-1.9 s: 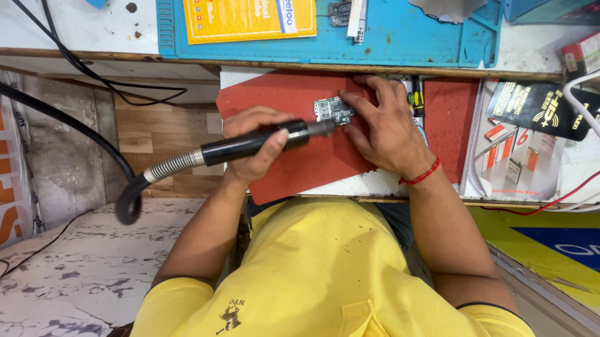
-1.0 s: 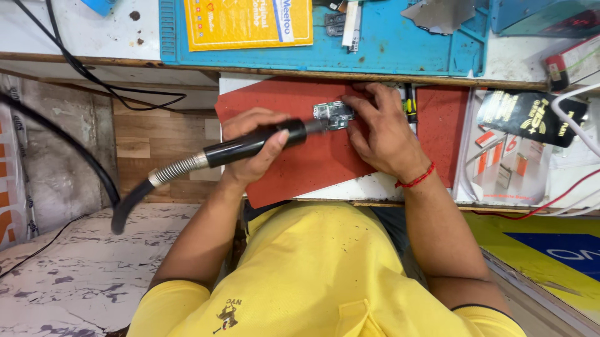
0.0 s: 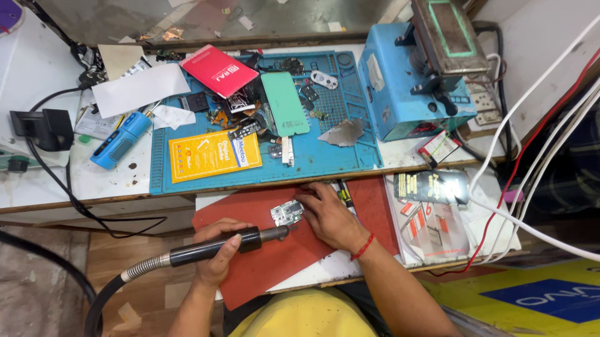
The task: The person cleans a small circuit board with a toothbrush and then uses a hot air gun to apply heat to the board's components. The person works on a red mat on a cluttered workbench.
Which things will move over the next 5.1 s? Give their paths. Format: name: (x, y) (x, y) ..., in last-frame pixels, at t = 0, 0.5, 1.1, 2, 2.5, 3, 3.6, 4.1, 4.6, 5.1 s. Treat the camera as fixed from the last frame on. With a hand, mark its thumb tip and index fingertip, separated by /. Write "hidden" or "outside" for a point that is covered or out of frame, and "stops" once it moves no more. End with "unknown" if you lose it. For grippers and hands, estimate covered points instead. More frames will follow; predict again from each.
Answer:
black hot air gun: (216, 248) (225, 250) (221, 238) (228, 239) (228, 237) (229, 237) (238, 247) (238, 245) (229, 242) (224, 238)
left hand: (240, 235)/(244, 224) (246, 233)/(248, 222) (246, 228)/(246, 218) (253, 230)/(249, 215) (255, 230)/(252, 215) (256, 229)/(252, 215) (258, 231)/(253, 216) (260, 233)/(255, 216) (252, 228)/(247, 216) (247, 224)/(246, 215)

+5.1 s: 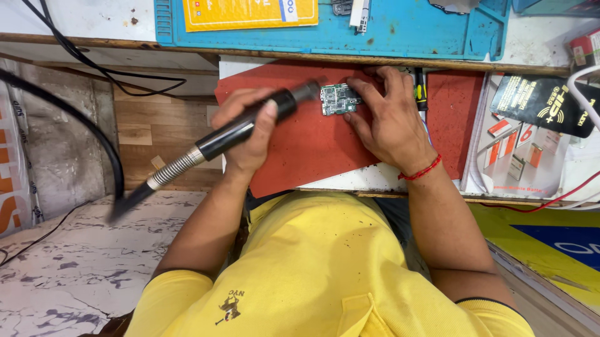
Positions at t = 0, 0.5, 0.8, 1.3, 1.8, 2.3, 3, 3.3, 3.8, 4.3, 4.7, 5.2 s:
black hot air gun: (247, 125) (239, 154) (242, 156) (242, 157) (242, 152) (245, 145) (257, 153) (254, 149) (262, 156) (248, 147) (261, 160) (252, 155)
small green circuit board: (341, 98) (337, 103) (332, 106) (334, 107) (336, 101) (333, 101) (327, 106) (326, 109) (325, 109) (337, 103) stops
left hand: (279, 114)/(278, 100) (274, 144)/(271, 126) (270, 137)/(267, 120) (269, 141)/(266, 123) (273, 143)/(268, 121) (280, 143)/(274, 121) (293, 151)/(284, 125) (289, 143)/(281, 121) (295, 147)/(286, 121) (282, 140)/(272, 117) (289, 148)/(280, 125) (280, 143)/(274, 125)
right hand: (349, 117)/(348, 80) (352, 118)/(345, 87) (348, 120)/(346, 84) (350, 120)/(348, 85) (350, 117)/(354, 82) (350, 114)/(352, 83) (348, 117)/(343, 91) (348, 116)/(342, 91) (349, 117)/(343, 91) (357, 110)/(354, 84) (355, 113)/(352, 82) (351, 118)/(347, 82)

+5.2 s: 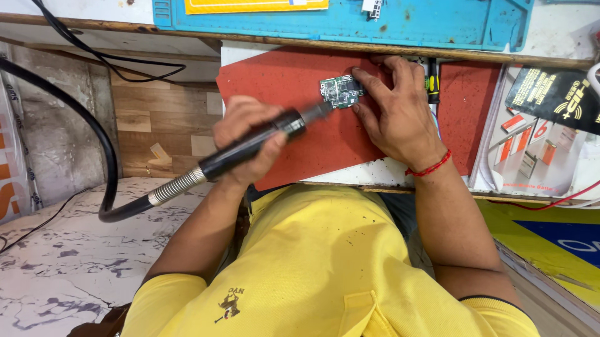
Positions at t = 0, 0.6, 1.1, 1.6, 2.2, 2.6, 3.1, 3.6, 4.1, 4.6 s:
black hot air gun: (253, 146) (243, 140) (248, 143) (249, 148) (242, 132) (252, 137) (246, 128) (251, 130) (265, 142) (269, 141)
small green circuit board: (341, 92) (340, 94) (340, 92) (338, 97) (333, 98) (333, 96) (333, 96) (331, 95) (330, 95) (326, 95)
left hand: (283, 134)/(277, 115) (279, 128)/(271, 108) (282, 134)/(275, 112) (276, 134)/(268, 111) (280, 133)/(275, 110) (285, 133)/(279, 110) (287, 129)/(278, 104) (293, 132)/(281, 100) (300, 141)/(288, 104) (307, 145)/(293, 107)
right hand: (358, 108)/(355, 70) (358, 107)/(354, 72) (358, 107)/(362, 67) (359, 106)/(359, 70) (359, 102)/(356, 75) (355, 101)/(351, 75) (356, 99)/(351, 73) (354, 101)/(350, 73) (354, 101)/(350, 74) (342, 120)/(337, 81)

